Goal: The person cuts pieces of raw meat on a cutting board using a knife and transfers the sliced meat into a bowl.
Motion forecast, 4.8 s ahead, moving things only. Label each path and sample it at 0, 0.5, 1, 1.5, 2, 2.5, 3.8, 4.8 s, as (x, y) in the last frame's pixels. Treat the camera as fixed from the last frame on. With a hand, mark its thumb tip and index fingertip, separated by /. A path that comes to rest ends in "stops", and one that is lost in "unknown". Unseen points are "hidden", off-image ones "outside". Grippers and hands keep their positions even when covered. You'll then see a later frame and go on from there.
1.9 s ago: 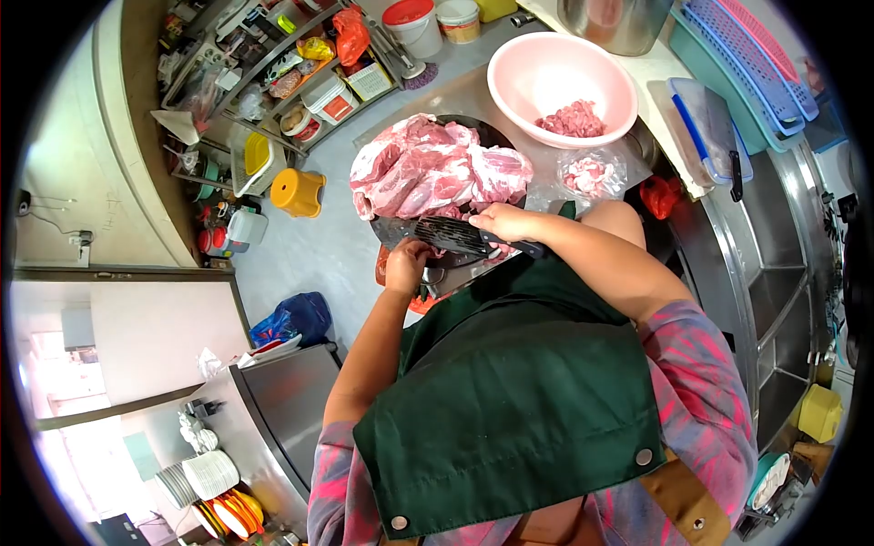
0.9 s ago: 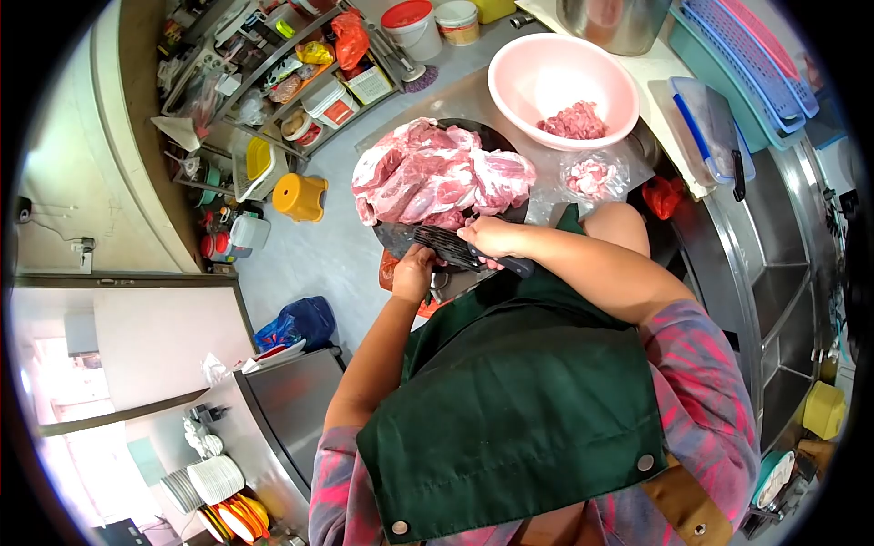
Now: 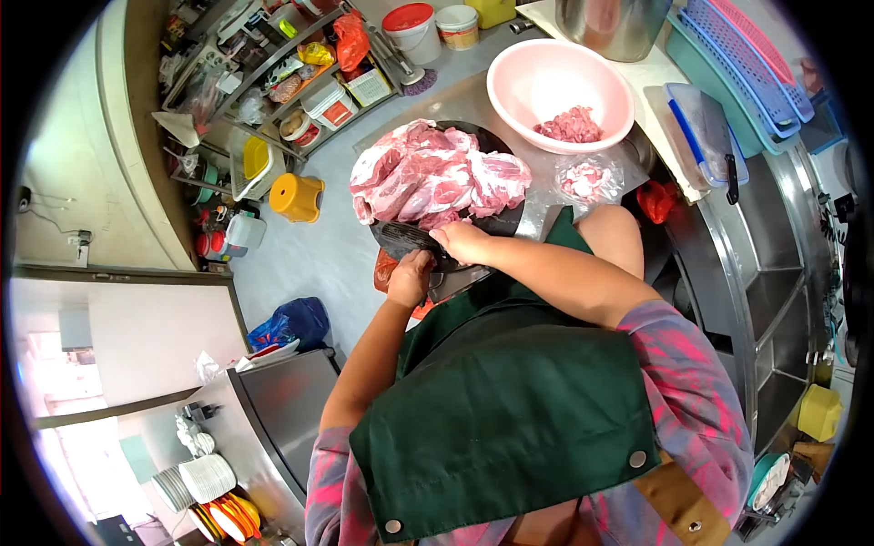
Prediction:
cleaver with black handle: (421, 242) (438, 250) (427, 230) (452, 206) (504, 209) (586, 192) (483, 233) (608, 107)
handful of small pork pieces: (440, 220) (440, 220) (450, 228) (459, 235) (456, 230) (449, 230) (450, 200) hidden
left hand: (431, 265)/(432, 265) (428, 272)/(429, 267) (415, 263)/(415, 265) (408, 213)/(445, 206) (433, 211)/(441, 210) (495, 268)/(501, 263) (460, 202)/(428, 183) (494, 188)/(488, 168)
right hand: (430, 230)/(441, 242) (452, 244)/(465, 250) (435, 220)/(443, 236) (480, 188)/(474, 218) (532, 194)/(523, 220) (618, 194)/(598, 219) (481, 249)/(480, 248) (622, 134)/(616, 115)

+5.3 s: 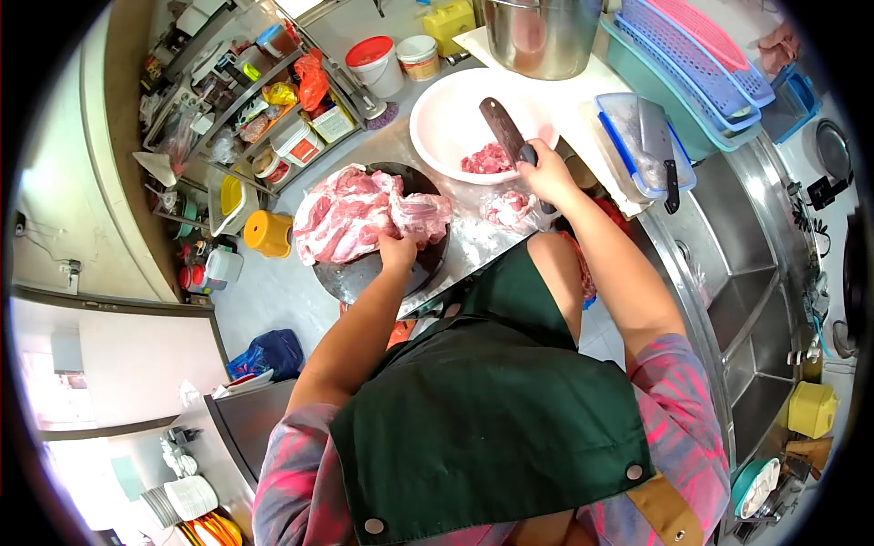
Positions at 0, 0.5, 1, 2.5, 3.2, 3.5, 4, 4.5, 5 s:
cleaver with black handle: (509, 138) (525, 160) (481, 191) (439, 233) (444, 247) (470, 241) (463, 247) (408, 241) (432, 253)
left hand: (413, 232)/(408, 226) (417, 201)/(424, 206) (366, 230)/(369, 231) (397, 232)/(400, 232) (398, 247)/(401, 244) (401, 269)/(403, 260) (405, 273)/(405, 265) (415, 288)/(411, 276) (388, 307)/(389, 301)
right hand: (521, 161)/(527, 145) (528, 190)/(531, 179) (501, 227)/(502, 215) (470, 250)/(474, 237) (478, 265)/(483, 257) (496, 255)/(501, 243) (491, 263)/(494, 253) (438, 250)/(440, 238) (460, 268)/(462, 257)

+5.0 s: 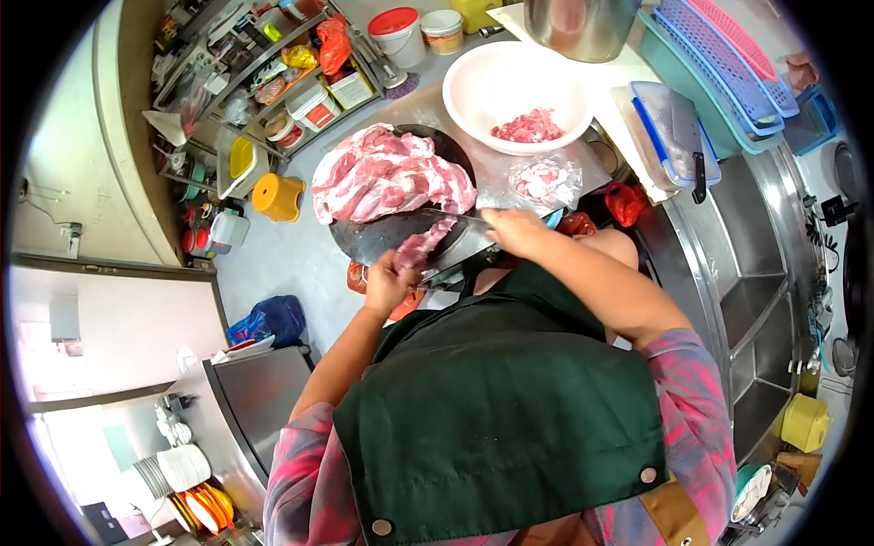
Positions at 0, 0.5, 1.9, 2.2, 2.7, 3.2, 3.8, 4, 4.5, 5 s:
cleaver with black handle: (462, 217) (451, 206) (460, 201) (478, 196) (454, 203) (402, 260) (400, 259) (387, 253) (421, 204) (417, 226)
thick strip of raw pork: (422, 244) (383, 238) (396, 233) (396, 239) (398, 215) (402, 233) (395, 237) (394, 233) (400, 222) (400, 222)
small fatty slice of pork: hidden hidden hidden hidden hidden hidden (364, 262) (389, 274) (387, 248) (394, 254)
left hand: (411, 270)/(412, 263) (412, 271)/(397, 250) (390, 239)/(373, 228) (396, 253)/(394, 247) (384, 240)/(390, 243) (398, 269)/(396, 267) (366, 267)/(372, 262) (378, 276)/(384, 272) (383, 269)/(378, 255) (395, 256)/(385, 261)
right hand: (490, 234)/(493, 224) (483, 230)/(492, 216) (487, 233)/(494, 217) (503, 233)/(508, 217) (479, 237)/(487, 220) (428, 279)/(435, 268) (428, 275)/(434, 264) (414, 266)/(422, 254) (450, 231)/(456, 215) (443, 248)/(448, 232)

